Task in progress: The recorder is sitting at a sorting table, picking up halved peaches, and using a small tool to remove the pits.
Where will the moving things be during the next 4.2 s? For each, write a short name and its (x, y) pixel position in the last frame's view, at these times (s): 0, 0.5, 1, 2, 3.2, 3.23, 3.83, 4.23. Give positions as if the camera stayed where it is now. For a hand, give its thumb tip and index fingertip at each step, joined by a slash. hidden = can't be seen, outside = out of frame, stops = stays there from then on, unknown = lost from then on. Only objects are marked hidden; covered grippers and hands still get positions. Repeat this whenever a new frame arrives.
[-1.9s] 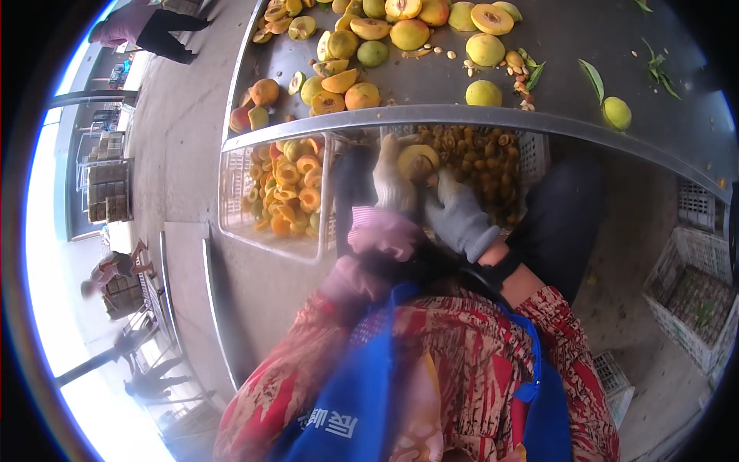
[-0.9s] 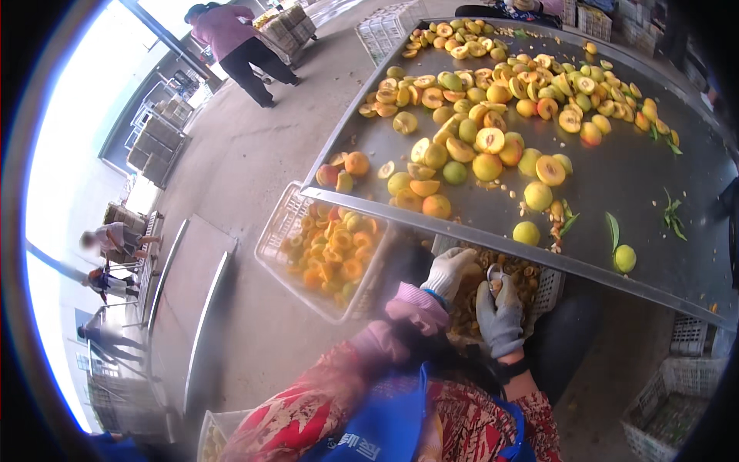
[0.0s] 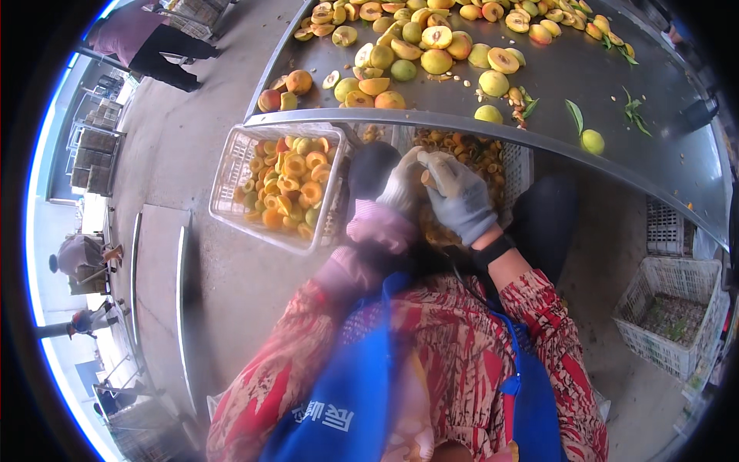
small metal pitting tool: (425, 162) (462, 207) (450, 172) (442, 179) (439, 194) (438, 194) (444, 186) (445, 202)
yellow peach half: (425, 176) (435, 163) (441, 158) (432, 161) (434, 174) (433, 175) (444, 174) hidden
left hand: (418, 149)/(433, 150) (421, 134)/(438, 140) (430, 140)/(440, 139) (425, 133)/(437, 143) (431, 147)/(435, 156) (431, 147)/(435, 157) (434, 139)/(449, 151) (327, 122)/(310, 115)
right hand: (431, 178)/(425, 157) (452, 213)/(455, 203) (439, 184)/(449, 179) (432, 189)/(431, 185) (435, 210)/(433, 214) (436, 210)/(435, 214) (442, 204)/(446, 214) (442, 214)/(448, 197)

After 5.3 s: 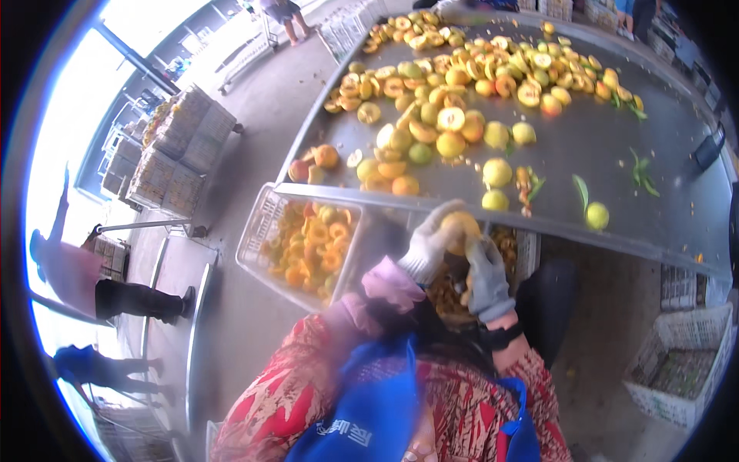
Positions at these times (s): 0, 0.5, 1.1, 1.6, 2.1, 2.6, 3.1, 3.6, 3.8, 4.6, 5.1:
small metal pitting tool: (473, 240) (447, 250) (450, 268) (450, 266) (445, 267) (451, 264) (459, 282) (454, 258) (471, 252) (440, 247) (439, 260)
orange-fleshed peach half: (458, 231) (445, 245) (446, 253) (447, 251) (449, 250) (458, 249) hidden hidden hidden hidden hidden
yellow peach half: (497, 173) (497, 173) (497, 173) (497, 173) (497, 173) (497, 173) (497, 173) (507, 168) (485, 162) (438, 238) (441, 246)
left hand: (456, 219)/(463, 208) (433, 220)/(449, 222) (445, 218)/(456, 227) (441, 219)/(453, 232) (445, 228)/(453, 232) (448, 221)/(462, 230) (359, 190)/(354, 186) (503, 178)/(506, 161) (474, 145)/(485, 151) (420, 212)/(434, 212) (432, 215)/(442, 220)
right hand: (472, 243)/(467, 245) (442, 270)/(453, 265) (442, 275)/(445, 277) (443, 277)/(448, 274) (441, 278)/(441, 287) (448, 280)/(456, 290) (453, 289)/(460, 277) (455, 276)/(458, 267) (460, 260)/(460, 259) (435, 263)/(437, 260) (435, 268)/(431, 270)

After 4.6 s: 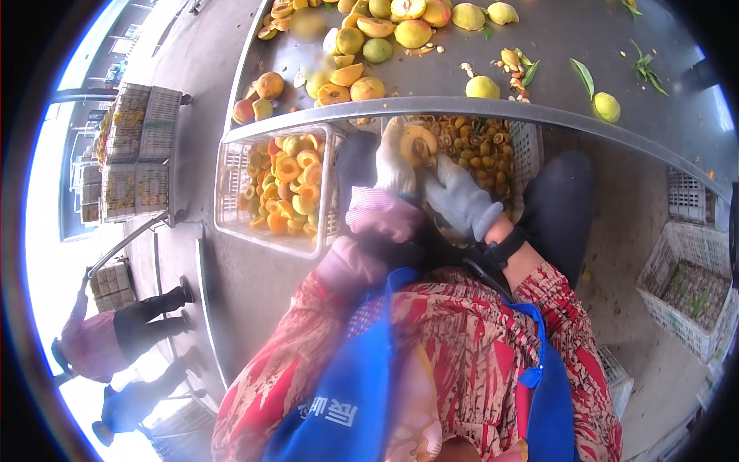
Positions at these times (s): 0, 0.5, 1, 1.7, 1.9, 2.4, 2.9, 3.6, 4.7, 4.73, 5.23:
small metal pitting tool: (424, 154) (426, 169) (436, 176) (444, 179) (448, 179) (445, 188) (429, 190) (454, 145) (434, 161) (435, 161) (436, 172)
yellow peach half: (418, 144) (423, 152) (430, 153) (448, 158) (448, 156) hidden hidden hidden hidden hidden hidden
yellow-orange peach half: hidden hidden hidden hidden hidden hidden hidden (411, 76) (420, 144) (422, 144) (429, 152)
green peach half: (378, 50) (378, 50) (378, 50) (378, 50) (378, 50) (378, 50) (414, 84) hidden (418, 83) stops
left hand: (391, 116)/(409, 114) (407, 118)/(421, 121) (419, 119)/(428, 127) (443, 132)/(452, 139) (440, 121)/(455, 133) (316, 78)/(298, 73) (401, 42)/(397, 23) (408, 57)/(412, 55) (405, 124)/(423, 123) (407, 125)/(426, 126) (414, 118)/(430, 130)
right hand: (422, 173)/(424, 169) (423, 180)/(419, 183) (426, 189)/(425, 194) (442, 194)/(444, 205) (450, 195)/(451, 205) (441, 199)/(450, 192) (428, 200)/(434, 192) (448, 169)/(448, 165) (426, 179)/(427, 176) (427, 181)/(429, 176) (430, 186)/(427, 191)

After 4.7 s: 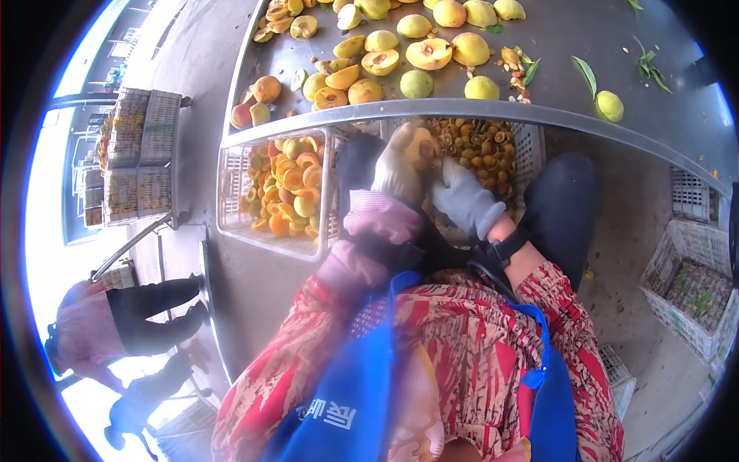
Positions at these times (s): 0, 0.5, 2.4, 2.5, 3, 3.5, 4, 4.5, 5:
small metal pitting tool: (435, 163) (436, 174) (446, 183) (461, 196) (459, 144) (482, 118) (441, 168) (439, 172) (436, 178)
yellow-orange peach half: (421, 147) (428, 154) (373, 144) hidden hidden hidden hidden hidden hidden
large orange peach half: (428, 53) (428, 53) (428, 53) (428, 53) (454, 50) (455, 113) (428, 160) stops
left hand: (406, 127)/(425, 128) (412, 120)/(429, 132) (343, 111)/(362, 113) (314, 111)/(306, 108) (454, 65)/(448, 36) (453, 121)/(447, 91) (409, 128)/(424, 129) (420, 131)/(429, 131) (411, 127)/(423, 132)
right hand: (427, 183)/(429, 179) (430, 190)/(427, 194) (450, 214)/(451, 222) (449, 206)/(453, 201) (450, 168)/(450, 162) (469, 138)/(463, 126) (438, 186)/(445, 181) (431, 189)/(432, 182) (427, 194)/(420, 193)

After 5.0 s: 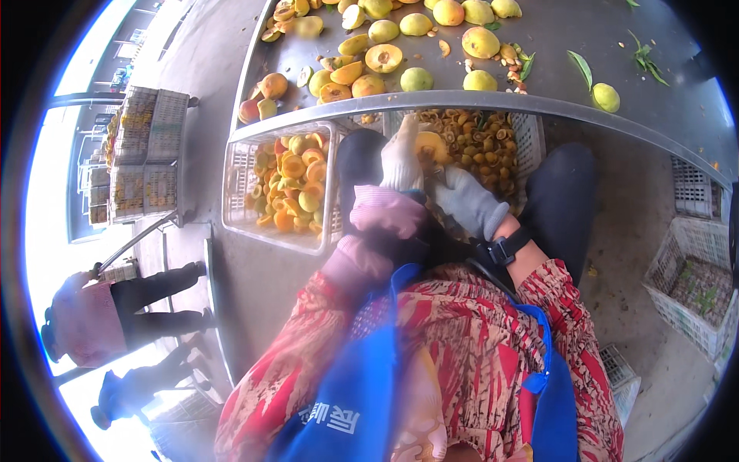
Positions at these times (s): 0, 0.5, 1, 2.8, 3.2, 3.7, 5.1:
small metal pitting tool: (436, 169) (436, 170) (462, 168) (437, 154) (437, 161) (437, 156) (441, 168)
large orange peach half: (430, 149) (439, 153) (443, 121) hidden hidden hidden hidden
yellow peach half: (383, 58) (383, 58) (383, 58) (429, 145) (429, 147) (428, 144) (436, 147)
left hand: (412, 120)/(424, 126) (428, 124)/(441, 134) (436, 105)/(430, 100) (401, 118)/(424, 118) (404, 115)/(426, 122) (401, 120)/(422, 121) (425, 113)/(439, 125)
right hand: (428, 184)/(421, 185) (436, 190)/(438, 195) (458, 187)/(452, 204) (432, 176)/(443, 169) (430, 176)/(434, 175) (425, 171)/(436, 168) (429, 182)/(431, 192)

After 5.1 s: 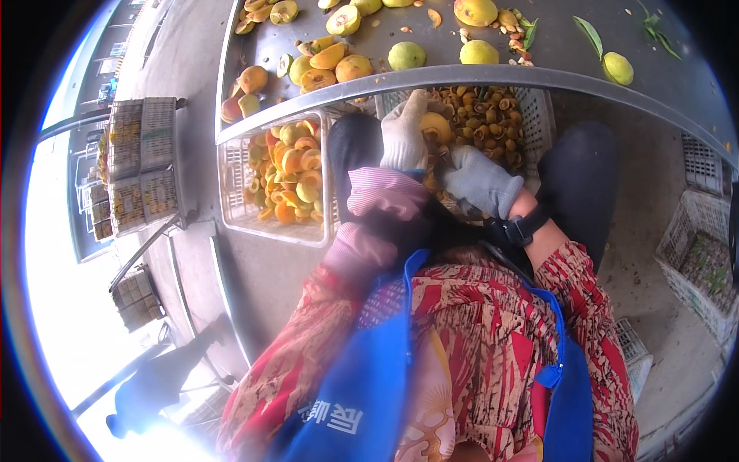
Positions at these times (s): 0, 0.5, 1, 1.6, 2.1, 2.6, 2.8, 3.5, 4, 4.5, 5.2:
small metal pitting tool: (441, 151) (438, 164) (451, 170) (446, 167) (448, 102) (433, 129) (432, 129) (437, 144) (442, 156) stops
yellow peach half: (434, 128) (436, 140) (433, 113) hidden hidden hidden hidden hidden hidden hidden hidden
pale yellow peach half: (343, 20) (343, 20) (343, 20) (350, 21) (402, 75) (417, 121) (419, 122) (428, 127) (436, 131) (430, 130) (443, 137)
left hand: (419, 91)/(435, 103) (425, 108)/(440, 118) (393, 76)/(418, 81) (353, 21)/(335, 9) (402, 60)/(392, 54) (392, 100)/(411, 92) (393, 100)/(410, 93) (409, 96)/(423, 102) (426, 98)/(436, 107) (411, 98)/(433, 114) (434, 106)/(446, 119)
right hand: (429, 168)/(433, 179) (438, 189)/(447, 193) (455, 192)/(466, 194) (445, 169)/(448, 153) (441, 130)/(445, 120) (432, 152)/(442, 143) (428, 156)/(438, 147) (424, 149)/(426, 164) (433, 167)/(433, 173) (433, 178)/(424, 181) (441, 182)/(454, 188)

